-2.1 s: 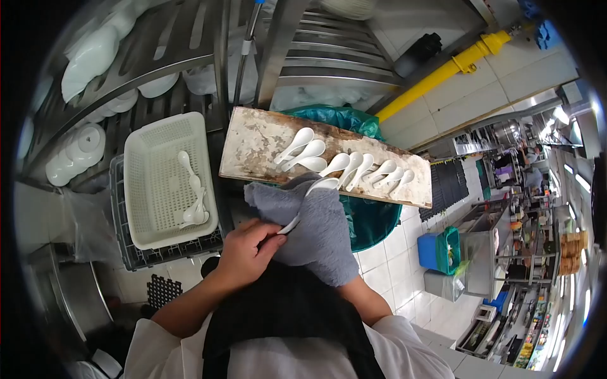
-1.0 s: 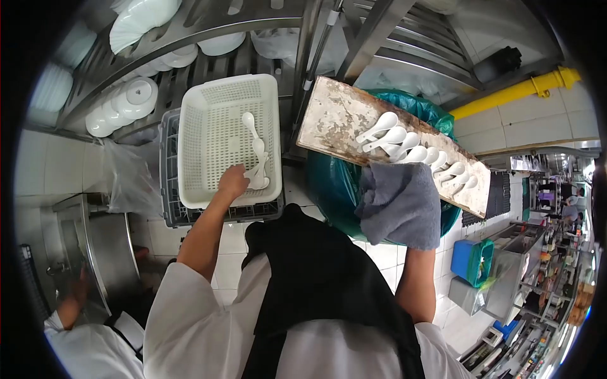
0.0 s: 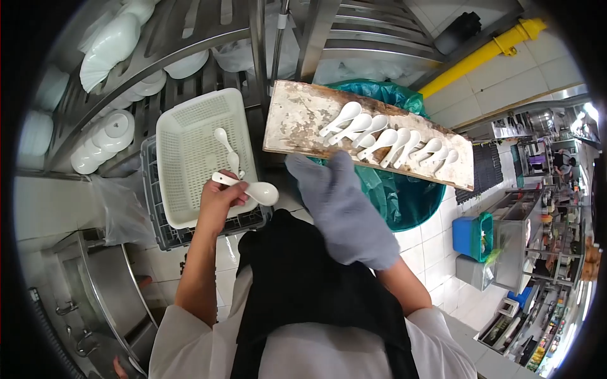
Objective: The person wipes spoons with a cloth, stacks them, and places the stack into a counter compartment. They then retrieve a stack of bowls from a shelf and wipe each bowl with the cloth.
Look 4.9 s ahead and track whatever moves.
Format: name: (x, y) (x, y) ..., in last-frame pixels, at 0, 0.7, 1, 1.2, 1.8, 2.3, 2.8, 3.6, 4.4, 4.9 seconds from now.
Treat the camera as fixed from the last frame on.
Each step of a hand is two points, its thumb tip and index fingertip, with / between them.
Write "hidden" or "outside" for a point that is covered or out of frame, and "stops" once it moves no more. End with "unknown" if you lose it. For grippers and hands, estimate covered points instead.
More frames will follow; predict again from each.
grey cloth: (345, 210) (337, 197) (339, 217) (344, 216) (375, 204) (383, 179) (395, 215) (341, 221) (329, 187) (345, 211)
white ceramic spoon: (250, 189) (302, 199) (326, 165) (334, 165) (398, 146) (390, 144) (384, 143) stops
white ceramic spoon: hidden hidden hidden hidden hidden hidden (231, 186) (223, 185) (286, 195) (334, 160)
left hand: (243, 182)/(239, 180) (292, 227)/(297, 227) (309, 209)/(313, 210) (311, 212)/(314, 215) (308, 207)/(306, 211) (282, 211)/(280, 210) (225, 199)/(221, 193) (214, 200)/(213, 202) (282, 224)/(288, 221) (303, 212)/(308, 211)
right hand: (320, 209)/(311, 188) (308, 200)/(322, 177) (310, 217)/(316, 203) (319, 208)/(326, 195) (354, 195)/(363, 187) (370, 154)/(378, 152) (375, 213)/(386, 194) (312, 223)/(314, 207) (295, 190)/(307, 164) (314, 213)/(321, 192)

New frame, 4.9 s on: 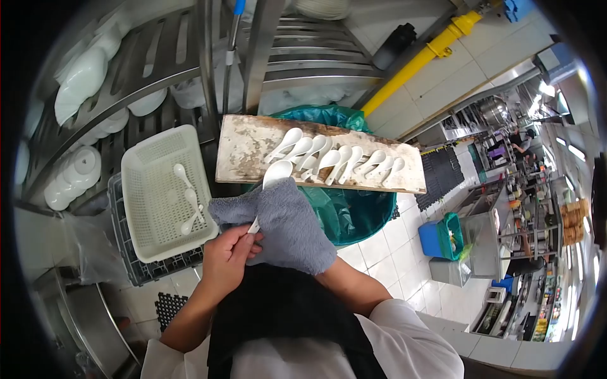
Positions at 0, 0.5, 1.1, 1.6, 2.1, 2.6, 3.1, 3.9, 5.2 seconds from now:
grey cloth: (286, 226) (342, 222) (367, 206) (366, 230) (296, 224) (234, 232) (265, 235) (295, 217) (371, 193)
white ceramic spoon: (273, 182) (366, 167) hidden hidden hidden hidden hidden hidden hidden
white ceramic spoon: (191, 223) (191, 223) (191, 223) (192, 217) (190, 213) (185, 202) (194, 184) (268, 196) hidden
left hand: (250, 232)/(256, 230) (264, 234)/(262, 238) (220, 238)/(214, 234) (189, 225)/(183, 219) (163, 226)/(163, 225) (189, 197)/(192, 198) (204, 185)/(219, 194) (267, 225)/(271, 237) (272, 249)/(268, 252)
right hand: (259, 231)/(262, 211) (328, 213)/(336, 198) (351, 195)/(355, 191) (363, 210)/(370, 190) (276, 236)/(280, 200) (219, 245)/(222, 245) (239, 237)/(238, 225) (272, 229)/(277, 204) (364, 175)/(368, 177)

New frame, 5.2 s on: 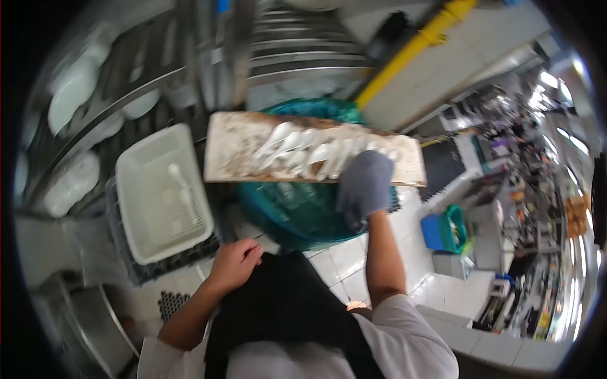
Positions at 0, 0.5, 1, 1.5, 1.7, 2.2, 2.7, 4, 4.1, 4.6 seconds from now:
grey cloth: (365, 187) (373, 211) (294, 246) (233, 219) (220, 213) (243, 222) (271, 218) (372, 219) (362, 220) (292, 260)
white ceramic spoon: (188, 201) (188, 201) (181, 203) (188, 196) (199, 195) (224, 174) (256, 145) hidden hidden hidden
left hand: (261, 248)/(257, 251) (189, 212)/(183, 216) (190, 216)/(187, 218) (219, 235)/(216, 222) (229, 245)/(225, 226) (220, 226)/(218, 218) (240, 217)/(245, 216) (183, 203)/(178, 204) (184, 193)/(180, 197) (186, 189)/(183, 193)
right hand: (357, 168)/(362, 170) (365, 196)/(373, 184) (281, 241)/(283, 218) (229, 226)/(219, 216) (206, 217)/(200, 198) (224, 236)/(221, 220) (250, 217)/(253, 204) (352, 214)/(365, 202) (342, 221)/(355, 208) (266, 259)/(276, 238)

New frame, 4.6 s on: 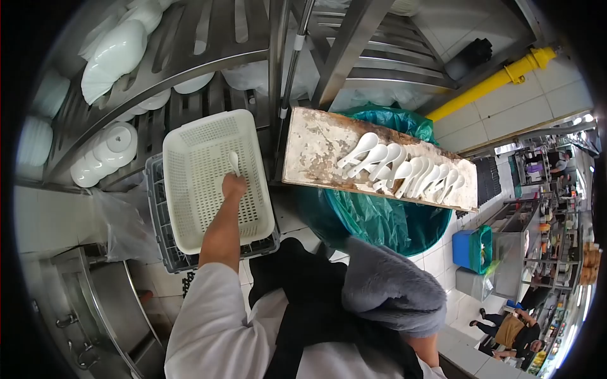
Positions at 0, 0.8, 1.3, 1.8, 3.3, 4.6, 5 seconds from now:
grey cloth: (394, 289) (304, 225) (346, 244) (396, 253) (482, 250) hidden hidden
white ceramic spoon: (234, 161) (278, 217) (336, 210) (446, 210) hidden hidden hidden
left hand: (242, 178)/(237, 181) (292, 260)/(287, 259) (315, 248)/(309, 244) (340, 235)/(338, 238) (362, 247)/(361, 242) unknown
right hand: (370, 286)/(378, 265) (286, 240)/(272, 208) (310, 250)/(307, 238) (377, 252)/(380, 239) (470, 239)/(476, 229) unknown

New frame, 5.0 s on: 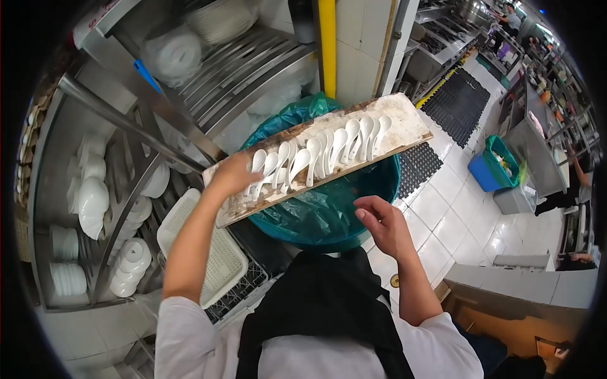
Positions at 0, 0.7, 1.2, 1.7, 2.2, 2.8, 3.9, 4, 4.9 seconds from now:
stack of white spoons: hidden hidden hidden (278, 150) (289, 180) (261, 177) (266, 161) (262, 161) (300, 162)
left hand: (261, 172)/(250, 160) (294, 164)/(273, 163) (287, 165)/(278, 161) (271, 167)/(268, 160) (289, 202)/(275, 183) (264, 189)/(255, 178) (267, 169)/(257, 166) (264, 169)/(255, 165) (299, 171)/(286, 164)
right hand: (359, 212)/(358, 203) (549, 218)/(552, 248) (469, 169)/(432, 179) (325, 179)/(315, 183) (287, 173)/(285, 166) (279, 179)/(282, 156) (348, 193)/(346, 182) (350, 193)/(348, 183) (361, 196)/(360, 186)

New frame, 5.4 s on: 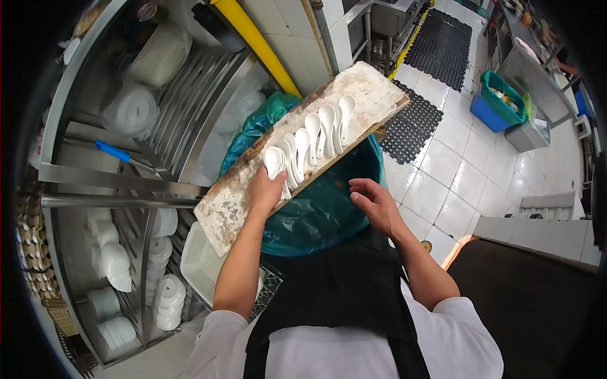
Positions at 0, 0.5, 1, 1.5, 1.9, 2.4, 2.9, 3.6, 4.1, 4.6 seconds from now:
stack of white spoons: (274, 162) (270, 157) (277, 150) (278, 147) (285, 144) (296, 143) (303, 167) (279, 222) (274, 229) (270, 230)
left hand: (284, 171)/(271, 168) (282, 167)/(276, 166) (292, 158)/(280, 158) (296, 157)/(284, 151) (296, 156)/(282, 150) (305, 155)/(288, 148) (310, 182)/(297, 168) (309, 233)/(306, 221) (292, 241)/(292, 236) (287, 239)/(285, 235)

